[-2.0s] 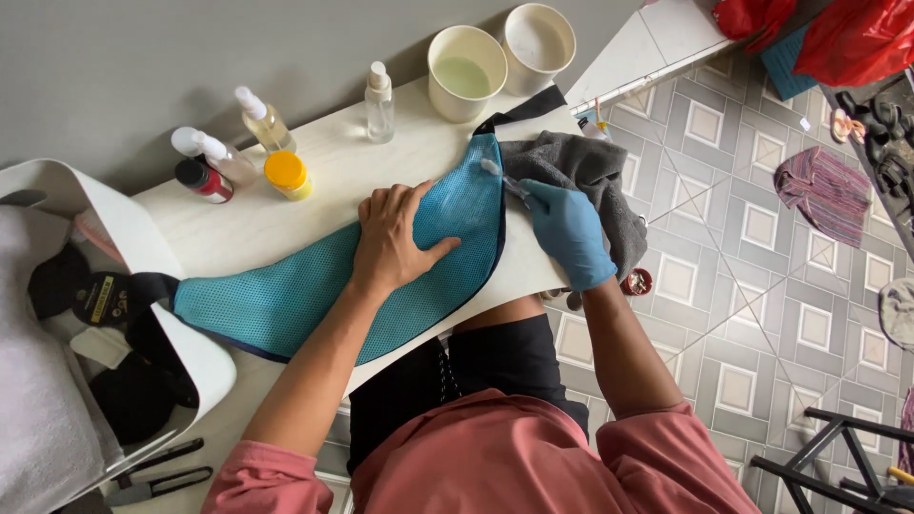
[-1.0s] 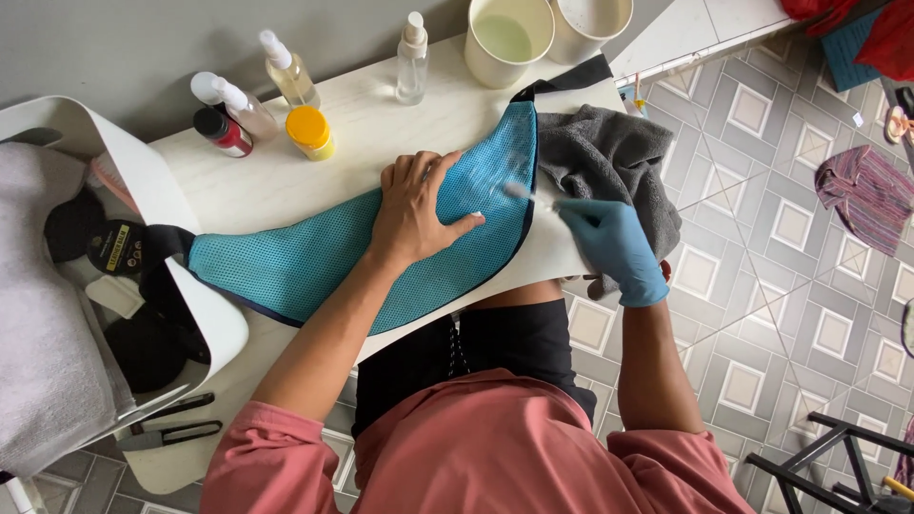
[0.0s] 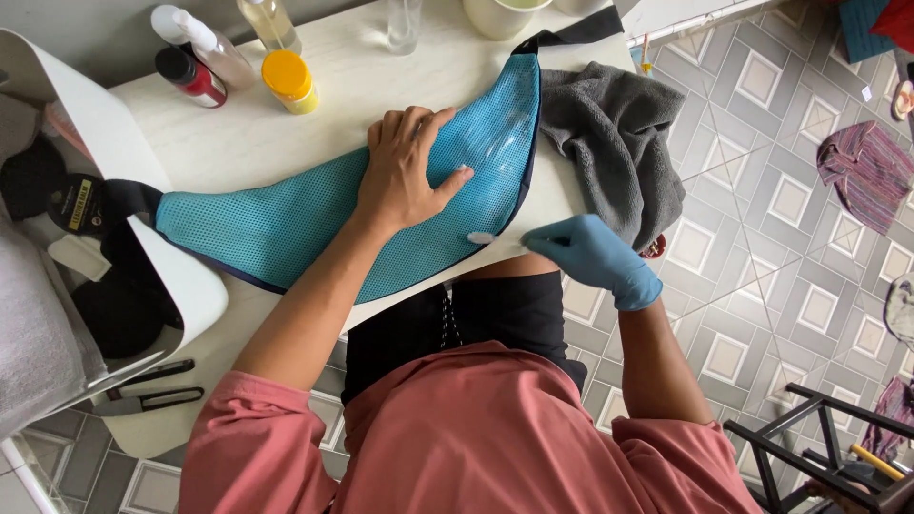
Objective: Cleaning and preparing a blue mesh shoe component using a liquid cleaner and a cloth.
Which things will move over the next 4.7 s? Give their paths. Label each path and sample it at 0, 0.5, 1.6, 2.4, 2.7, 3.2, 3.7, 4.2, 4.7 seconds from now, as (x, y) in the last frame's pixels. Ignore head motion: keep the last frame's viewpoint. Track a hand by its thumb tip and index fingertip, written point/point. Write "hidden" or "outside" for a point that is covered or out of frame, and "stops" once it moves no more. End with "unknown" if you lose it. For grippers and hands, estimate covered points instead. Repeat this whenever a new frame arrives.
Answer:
clear toothbrush: (511, 240) (510, 244) (503, 253) (527, 188) (531, 180) (537, 161) (500, 183) (531, 159) (532, 158)
right hand: (527, 245)/(521, 234) (524, 255)/(521, 247) (518, 262)/(521, 269) (544, 185)/(543, 188) (553, 176)/(554, 166) (558, 157)/(562, 147) (511, 181)/(512, 172) (548, 158)/(547, 146) (549, 164)/(552, 150)

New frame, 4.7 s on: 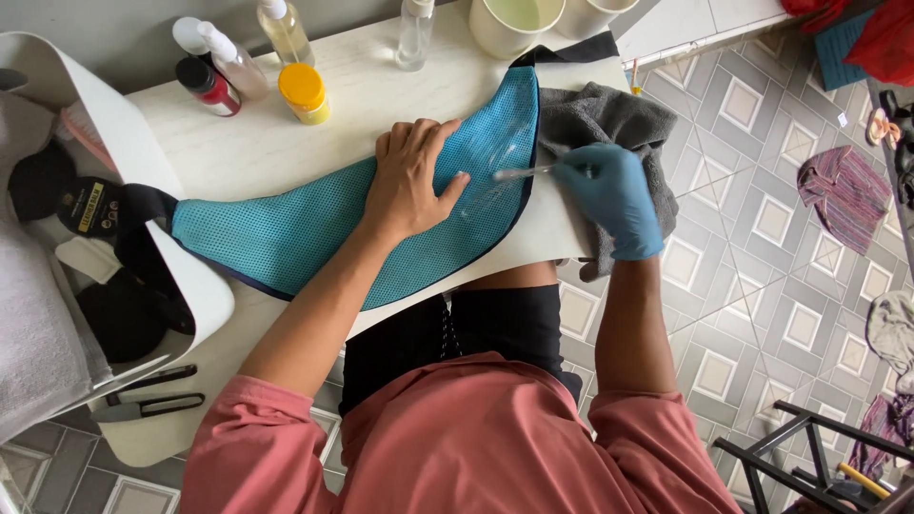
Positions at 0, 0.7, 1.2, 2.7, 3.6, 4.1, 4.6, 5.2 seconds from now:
clear toothbrush: (537, 170) (528, 165) (540, 116) (546, 94) (538, 123) (545, 135) (510, 179) (517, 192)
left hand: (464, 177)/(457, 125) (448, 173)/(458, 125) (455, 179)/(457, 124) (454, 180)/(450, 114) (455, 178)/(451, 113) (476, 192)/(454, 112) (435, 162)/(449, 109) (436, 152)/(448, 107)
right hand: (553, 176)/(556, 162) (543, 171)/(546, 164) (559, 110)/(573, 115) (562, 99)/(574, 98) (549, 140)/(550, 128) (569, 151)/(560, 134) (534, 194)/(521, 179) (543, 211)/(533, 197)

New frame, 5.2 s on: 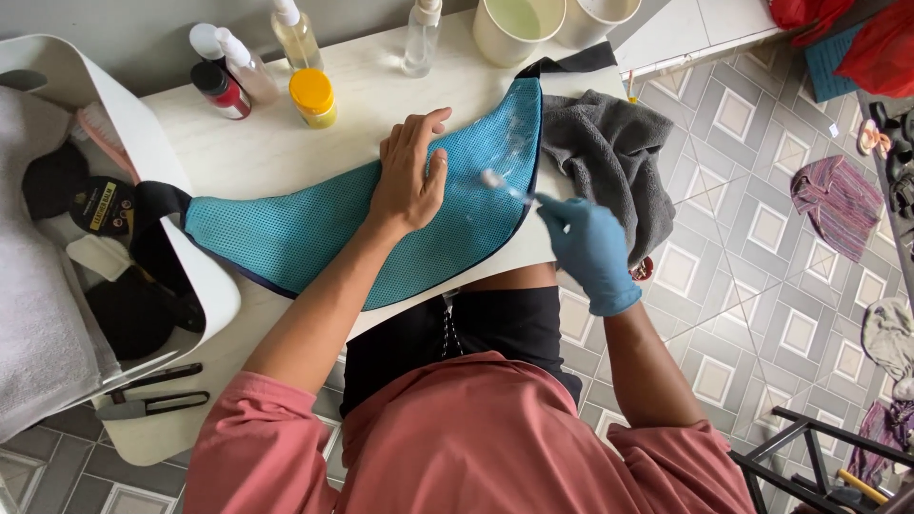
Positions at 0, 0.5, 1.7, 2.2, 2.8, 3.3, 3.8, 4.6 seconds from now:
clear toothbrush: (517, 194) (486, 228) (543, 223) (522, 245) (551, 221) (528, 235) (493, 217) (485, 194)
right hand: (543, 213)/(533, 199) (508, 240)/(498, 225) (565, 231)/(566, 251) (544, 255)/(541, 252) (572, 233)/(568, 247) (552, 244)/(549, 232) (512, 217)/(509, 210) (504, 202)/(499, 200)

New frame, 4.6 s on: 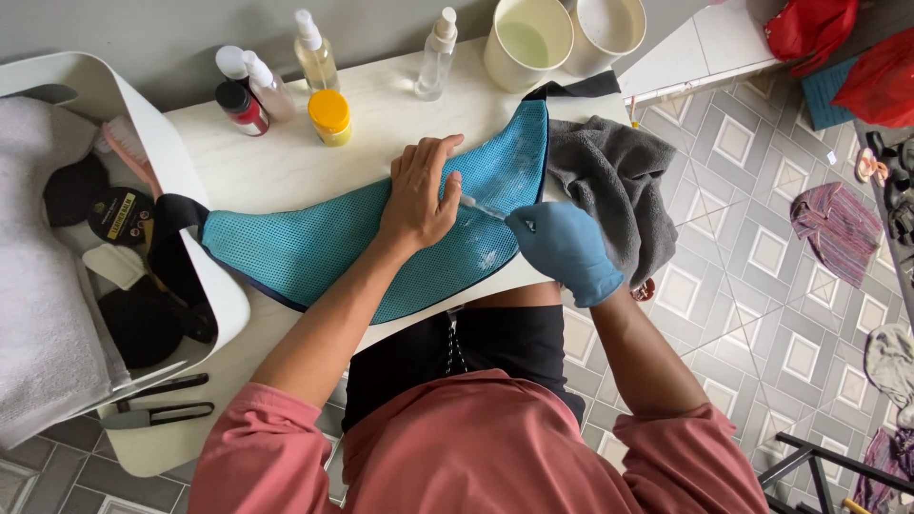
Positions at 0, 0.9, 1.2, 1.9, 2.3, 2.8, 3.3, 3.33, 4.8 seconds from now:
clear toothbrush: (494, 213) (484, 171) (580, 90) (604, 47) stops
gray microfiber cloth: (615, 186) (615, 186) (615, 186) (614, 189) (640, 218) (712, 418) (673, 417) (662, 406) (560, 253)
left hand: (453, 178)/(463, 138) (451, 177)/(458, 133) (446, 176)/(443, 116) (453, 177)/(454, 121) (543, 263)/(562, 227) (674, 408)/(719, 365) (663, 407)/(628, 383) (646, 396)/(623, 375) (482, 283)/(440, 207)
right hand: (514, 221)/(508, 219) (510, 181)/(506, 180) (614, 111)/(606, 100) (580, 195)/(634, 142) (644, 231)/(636, 245) (725, 395)/(691, 382) (641, 418)/(629, 373) (632, 408)/(622, 378) (463, 264)/(464, 232)

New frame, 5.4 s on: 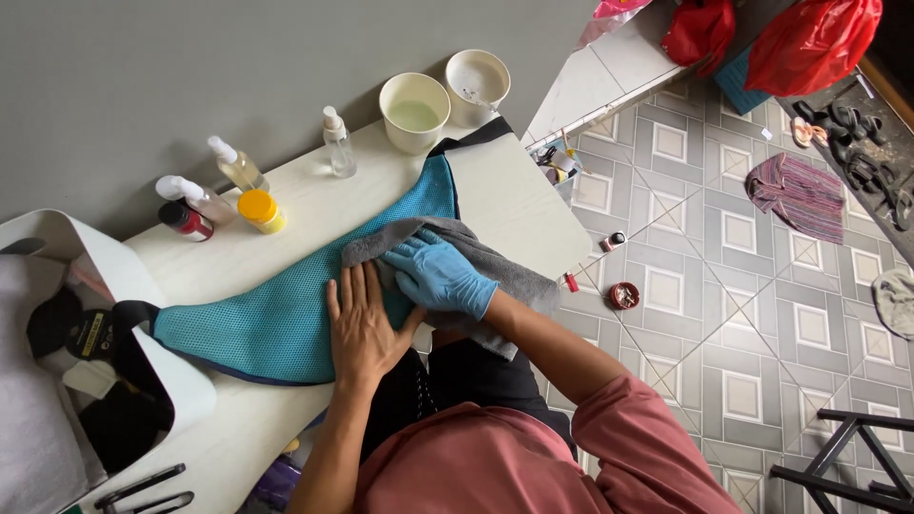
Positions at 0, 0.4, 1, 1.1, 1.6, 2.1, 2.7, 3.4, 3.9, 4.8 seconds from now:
gray microfiber cloth: (454, 271) (477, 246) (453, 259) (456, 253) (461, 268) (491, 271) (485, 291) (458, 271) (462, 256) (458, 258)
left hand: (430, 309)/(369, 260) (429, 303)/(368, 260) (419, 305)/(369, 262) (416, 304)/(369, 262) (391, 305)/(369, 263) (400, 304)/(376, 258) (395, 297)/(374, 257) (399, 313)/(370, 267) (413, 294)/(372, 261) (425, 304)/(368, 260)
right hand: (401, 278)/(381, 254) (434, 208)/(441, 171) (395, 252)/(383, 223) (397, 225)/(401, 189) (392, 295)/(386, 249) (426, 294)/(435, 257) (416, 319)/(407, 316) (379, 301)/(386, 258) (397, 250)/(402, 210) (407, 269)/(392, 233)

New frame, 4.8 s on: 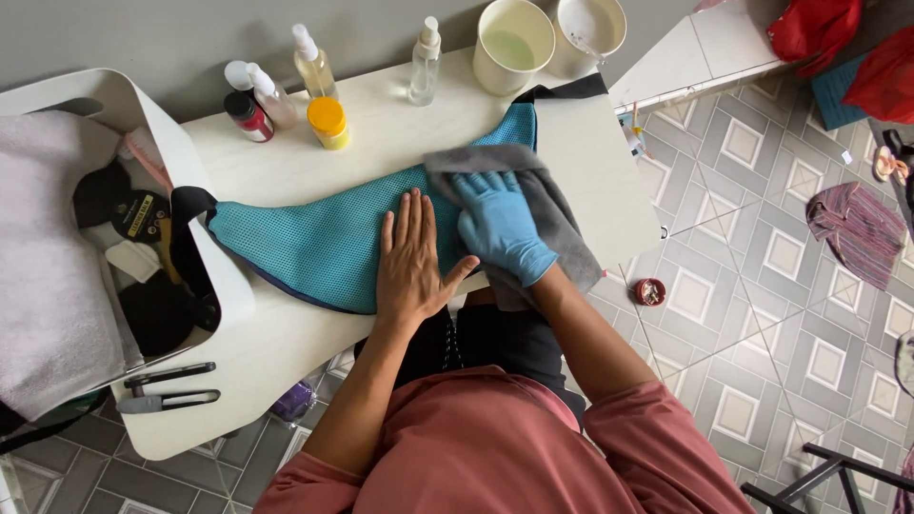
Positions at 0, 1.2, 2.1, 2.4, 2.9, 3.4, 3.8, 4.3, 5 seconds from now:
gray microfiber cloth: (517, 218) (529, 209) (518, 224) (539, 235) (670, 242) (726, 276) (721, 289) (618, 293) (580, 230)
left hand: (481, 260)/(428, 201) (482, 262)/(427, 203) (482, 263)/(429, 205) (459, 278)/(451, 240) (600, 303)/(563, 220) (573, 276)/(582, 246) (626, 300)/(634, 290) (687, 358)/(687, 367) (540, 259)/(548, 238)
right hand: (461, 218)/(453, 177) (487, 170)/(499, 134) (455, 221)/(443, 199) (579, 183)/(574, 171) (773, 239)/(748, 204) (856, 285)/(845, 241) (845, 314)/(902, 287) (659, 339)/(657, 339) (595, 293)/(597, 288)

